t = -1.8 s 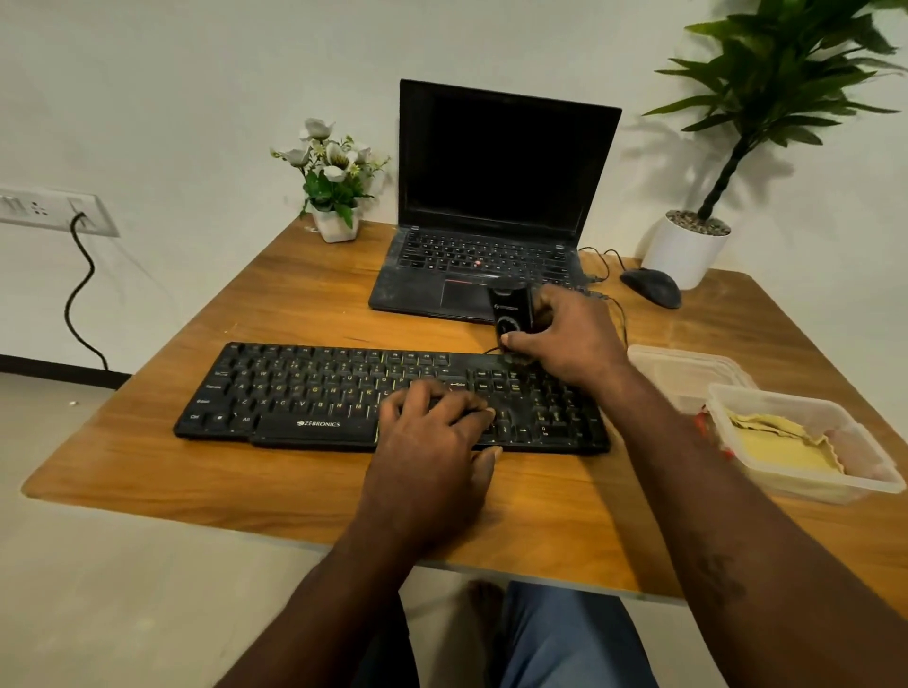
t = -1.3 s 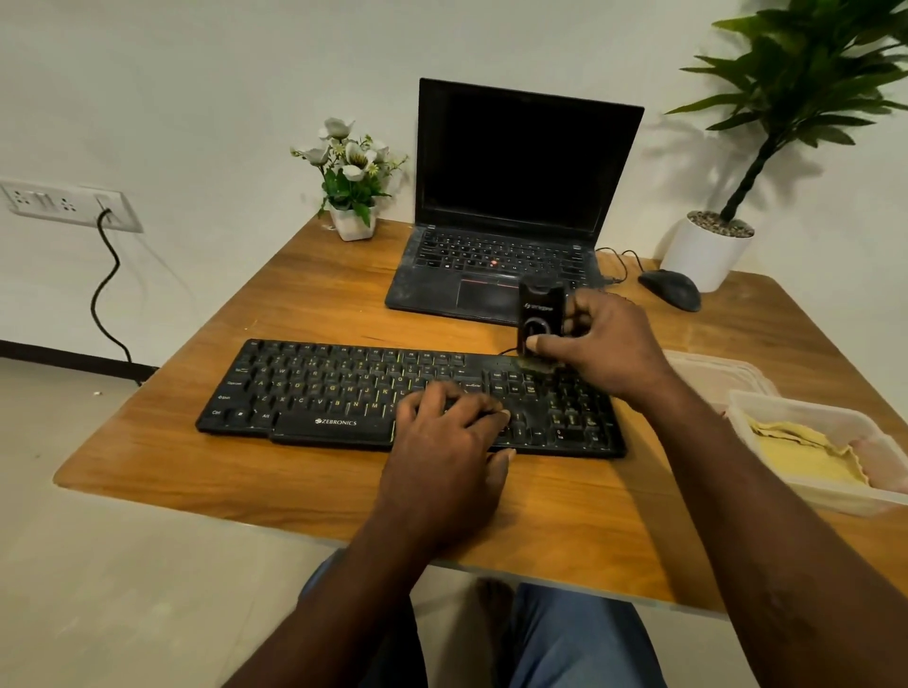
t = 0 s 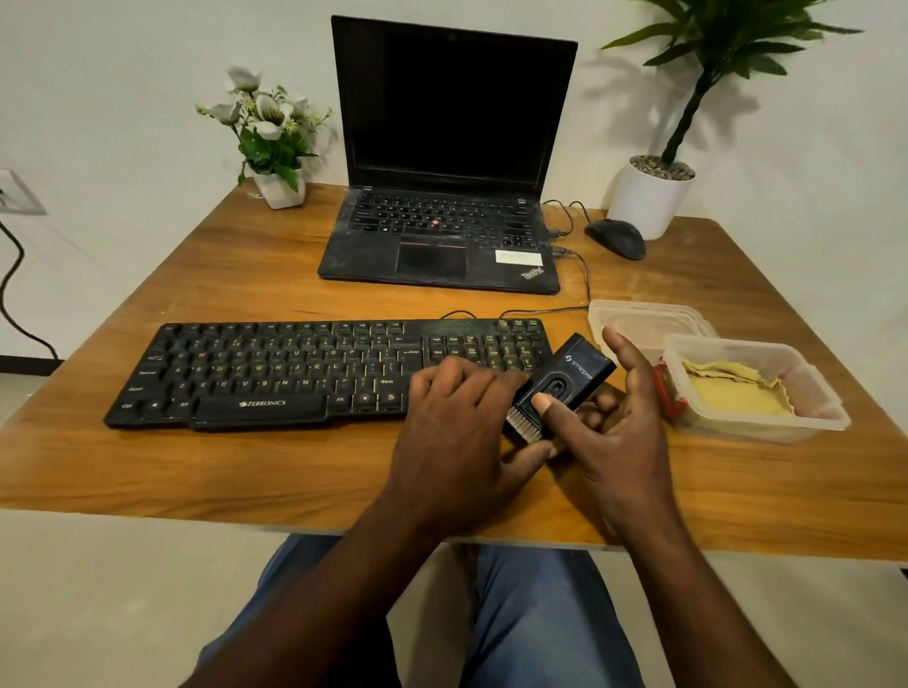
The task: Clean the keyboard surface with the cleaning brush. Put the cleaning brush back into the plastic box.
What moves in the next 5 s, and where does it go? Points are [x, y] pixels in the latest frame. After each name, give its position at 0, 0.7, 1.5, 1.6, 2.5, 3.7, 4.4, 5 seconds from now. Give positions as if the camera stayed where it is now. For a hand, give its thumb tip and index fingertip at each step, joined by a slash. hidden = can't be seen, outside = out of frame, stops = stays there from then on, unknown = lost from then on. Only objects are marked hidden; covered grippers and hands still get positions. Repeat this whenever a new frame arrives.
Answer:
black cleaning brush: [563, 383] [579, 430] [618, 462] [620, 462] [645, 450] [639, 468] stops
yellow cloth: [738, 390] [738, 390] [738, 390] [738, 390] [738, 390] [738, 390] [738, 390] [699, 383]
left hand: [553, 445]/[519, 374] [559, 478]/[537, 413] [604, 491]/[596, 424] [615, 493]/[602, 423] [632, 495]/[619, 411] [634, 504]/[622, 426] [695, 502]/[660, 403] [730, 413]/[697, 367]
right hand: [541, 404]/[610, 329] [544, 449]/[606, 386] [667, 446]/[694, 445] [650, 448]/[680, 439] [635, 447]/[676, 408] [701, 459]/[694, 438] [755, 415]/[763, 402] [712, 389]/[715, 365]

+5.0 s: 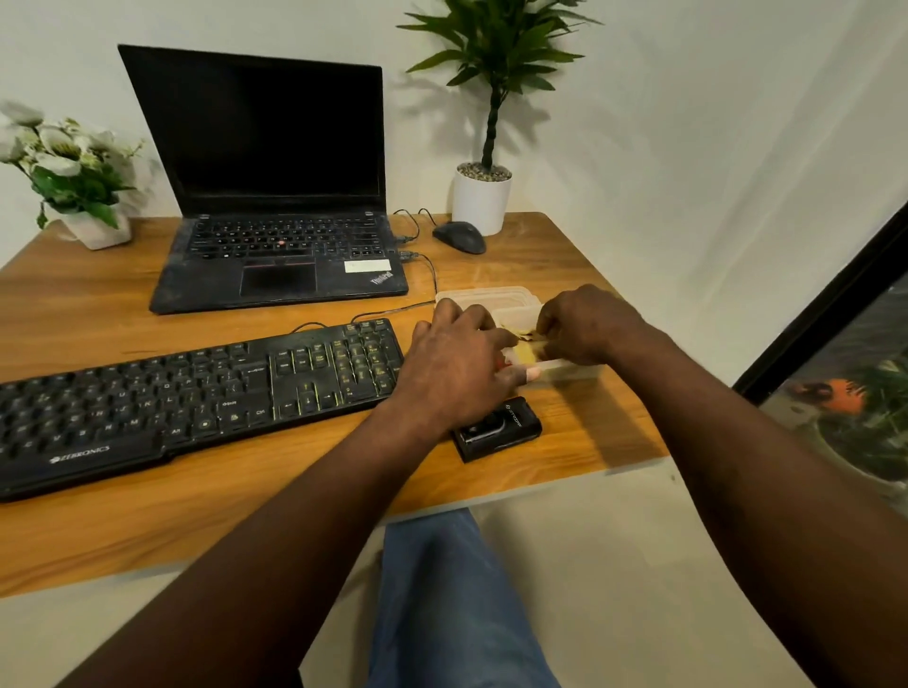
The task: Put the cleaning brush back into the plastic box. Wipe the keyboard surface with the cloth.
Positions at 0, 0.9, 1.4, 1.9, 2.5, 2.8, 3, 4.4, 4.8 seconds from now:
yellow cloth: [528, 348] [321, 364] outside outside outside outside outside [260, 330] [320, 319]
left hand: [534, 365]/[512, 334] [228, 372]/[220, 331] outside outside outside outside outside [173, 443]/[118, 371] [227, 435]/[177, 360]
right hand: [536, 350]/[538, 330] [297, 325]/[289, 328] outside outside outside outside outside [281, 321]/[237, 330] [339, 309]/[303, 318]

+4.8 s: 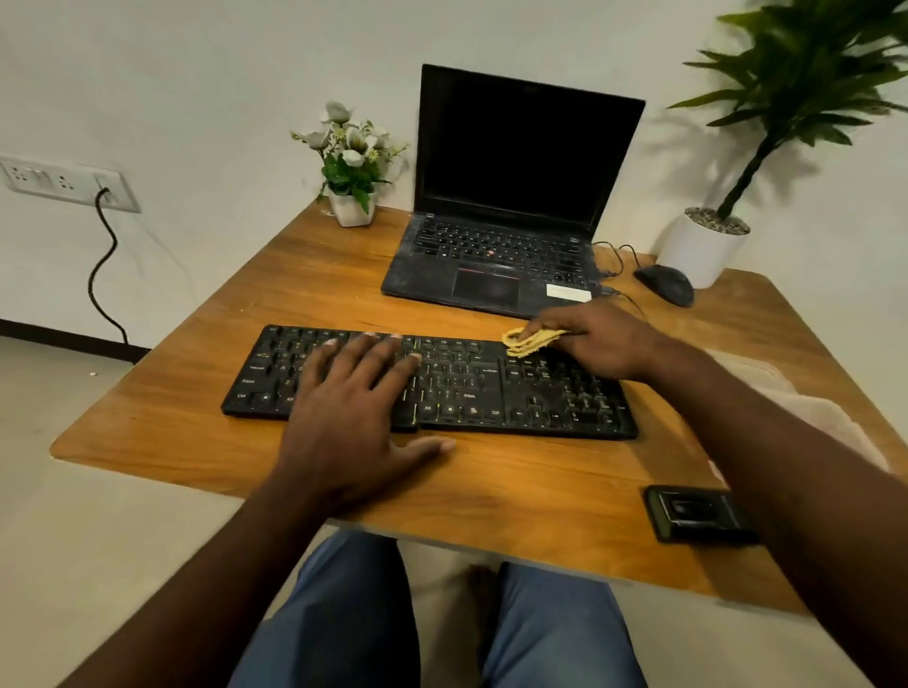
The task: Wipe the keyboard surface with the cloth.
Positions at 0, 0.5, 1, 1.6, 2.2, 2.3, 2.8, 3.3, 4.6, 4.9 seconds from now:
yellow cloth: [532, 340] [604, 346] [631, 389] [623, 439] [556, 449] [521, 441] [530, 434] [432, 411] [257, 333] [319, 344]
left hand: [452, 432]/[416, 346] [497, 424]/[479, 368] [496, 424]/[483, 363] [499, 424]/[485, 359] [496, 424]/[485, 362] [487, 423]/[485, 361] [495, 428]/[489, 363] [305, 406]/[238, 326] [226, 352]/[239, 332] [225, 360]/[241, 322]
right hand: [553, 336]/[519, 335] [633, 355]/[597, 336] [653, 406]/[630, 376] [648, 469]/[632, 419] [544, 500]/[541, 436] [512, 493]/[507, 434] [516, 494]/[515, 440] [429, 465]/[424, 418] [275, 358]/[246, 337] [353, 340]/[321, 330]

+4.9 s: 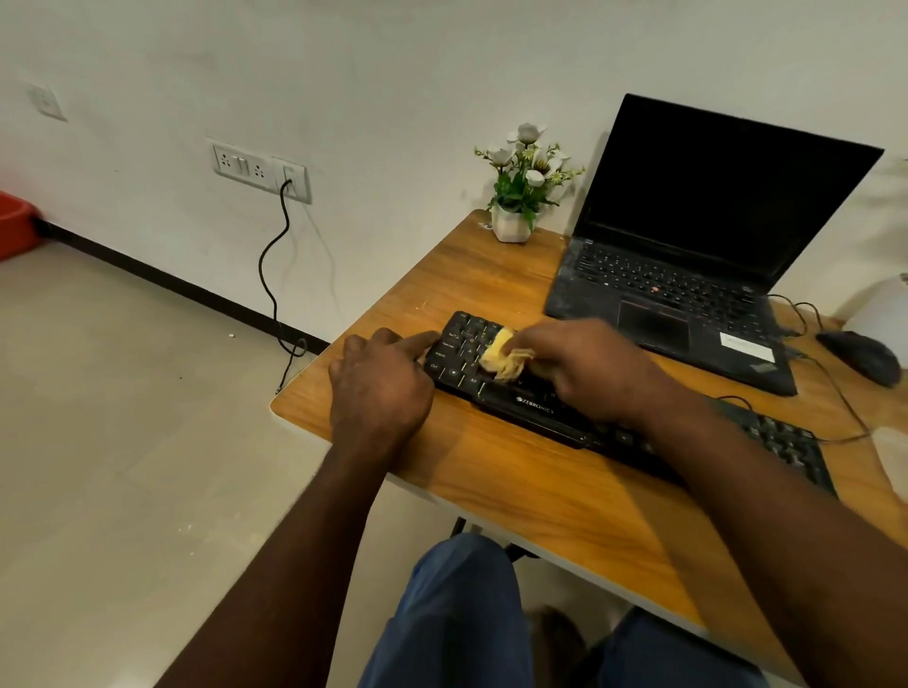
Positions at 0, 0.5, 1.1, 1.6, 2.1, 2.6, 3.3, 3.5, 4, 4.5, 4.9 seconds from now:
yellow cloth: [504, 356] [487, 362] [504, 329] [583, 374] [473, 360] [614, 332] [639, 397] [640, 369] [592, 387] [546, 375] [670, 444]
left hand: [416, 355]/[430, 321] [416, 360]/[427, 322] [424, 367]/[436, 320] [423, 364]/[433, 322] [422, 362]/[431, 322] [479, 363]/[472, 318] [542, 402]/[476, 333] [551, 416]/[482, 333] [550, 416]/[474, 330] stops
right hand: [540, 359]/[508, 343] [501, 386]/[474, 367] [518, 322]/[510, 333] [598, 366]/[590, 380] [490, 366]/[477, 361] [621, 284]/[602, 301] [664, 390]/[635, 394] [644, 342]/[625, 352] [614, 401]/[589, 385] [563, 371]/[548, 372] [697, 442]/[665, 438]

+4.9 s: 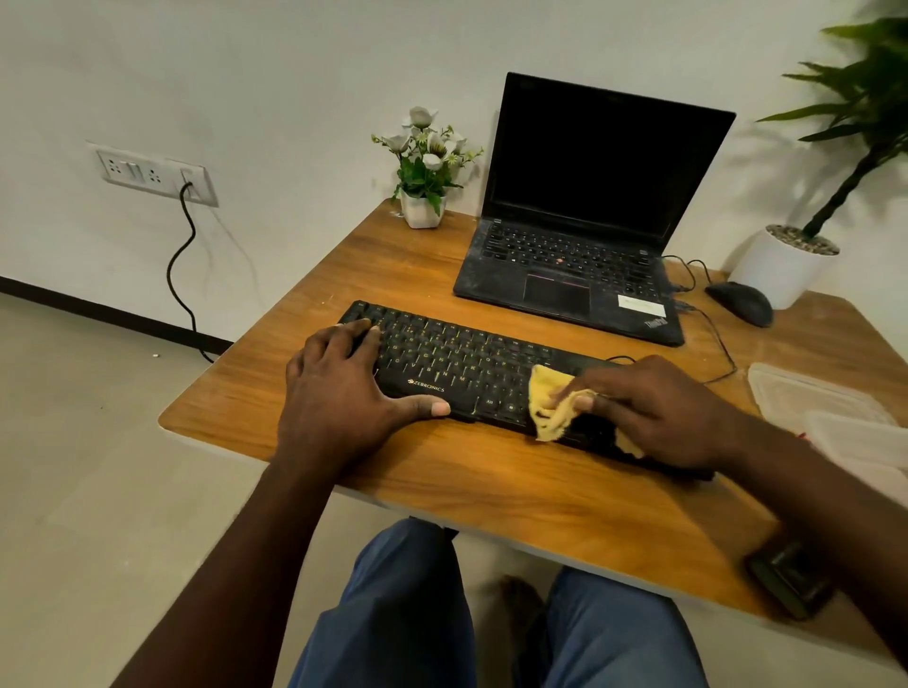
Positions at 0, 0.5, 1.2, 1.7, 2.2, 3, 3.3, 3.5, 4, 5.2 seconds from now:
yellow cloth: [556, 401] [510, 310] [405, 317] [558, 355] [530, 343] [630, 421] [570, 348] [594, 355] [572, 348] [649, 366]
left hand: [444, 393]/[374, 320] [481, 419]/[428, 328] [471, 411]/[411, 333] [468, 410]/[409, 330] [469, 404]/[419, 329] [495, 412]/[430, 335] [624, 454]/[558, 359] [611, 442]/[557, 359] [613, 448]/[596, 392] [611, 442]/[586, 387]
right hand: [576, 397]/[554, 397] [515, 251]/[504, 254] [429, 323]/[403, 309] [589, 365]/[548, 351] [556, 354]/[522, 336] [661, 429]/[614, 415] [596, 354]/[565, 335] [623, 364]/[587, 345] [592, 352]/[561, 339] [673, 378]/[638, 354]

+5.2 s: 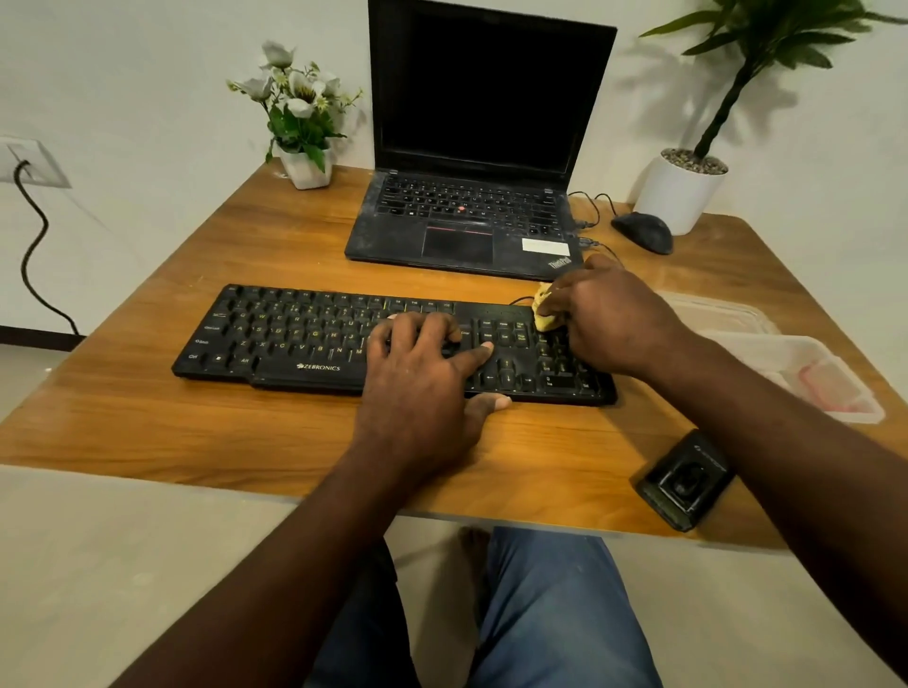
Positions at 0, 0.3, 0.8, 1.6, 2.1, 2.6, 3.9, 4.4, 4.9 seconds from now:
yellow cloth: [546, 308] [525, 315] [527, 346] [484, 343] [518, 356] [498, 342] [509, 347] [518, 353] [495, 377]
left hand: [507, 392]/[481, 339] [508, 394]/[482, 341] [507, 395]/[479, 340] [507, 399]/[464, 356] [508, 396]/[466, 354] stops
right hand: [569, 318]/[535, 298] [531, 331]/[519, 302] [541, 355]/[512, 333] [478, 342]/[477, 332] [512, 349]/[504, 340] [493, 335]/[492, 328] [499, 345]/[493, 332] [510, 351]/[504, 346] [501, 397]/[489, 382]

